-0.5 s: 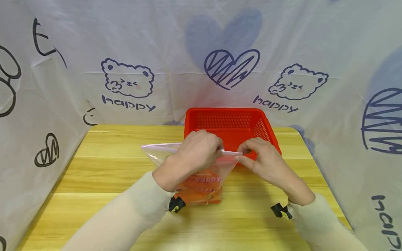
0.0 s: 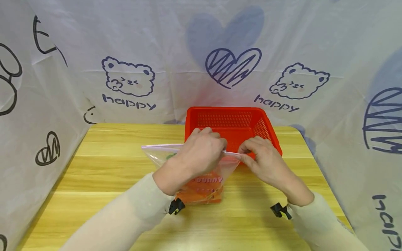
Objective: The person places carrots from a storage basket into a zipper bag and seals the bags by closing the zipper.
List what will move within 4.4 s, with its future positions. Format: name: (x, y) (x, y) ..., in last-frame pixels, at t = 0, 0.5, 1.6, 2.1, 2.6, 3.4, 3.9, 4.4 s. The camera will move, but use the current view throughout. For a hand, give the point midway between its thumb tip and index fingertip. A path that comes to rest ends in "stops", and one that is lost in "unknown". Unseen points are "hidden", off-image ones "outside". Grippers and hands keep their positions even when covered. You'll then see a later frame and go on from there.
clear zipper bag of carrots: (194, 179) (194, 178) (197, 176) (199, 176) (201, 176) (191, 172) (172, 180) (165, 174)
left hand: (220, 152) (217, 153) (187, 151) (174, 149) (163, 147) (145, 147) (122, 150) unknown
right hand: (236, 155) (236, 155) (241, 156) (244, 154) (247, 154) (235, 151) (216, 151) (199, 136)

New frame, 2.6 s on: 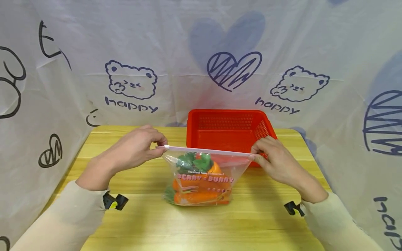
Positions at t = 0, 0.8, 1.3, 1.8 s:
clear zipper bag of carrots: (203, 177) (193, 173) (175, 182) (167, 176)
left hand: (166, 149) (148, 148) (125, 152) unknown
right hand: (248, 156) (236, 153) (218, 153) (200, 138)

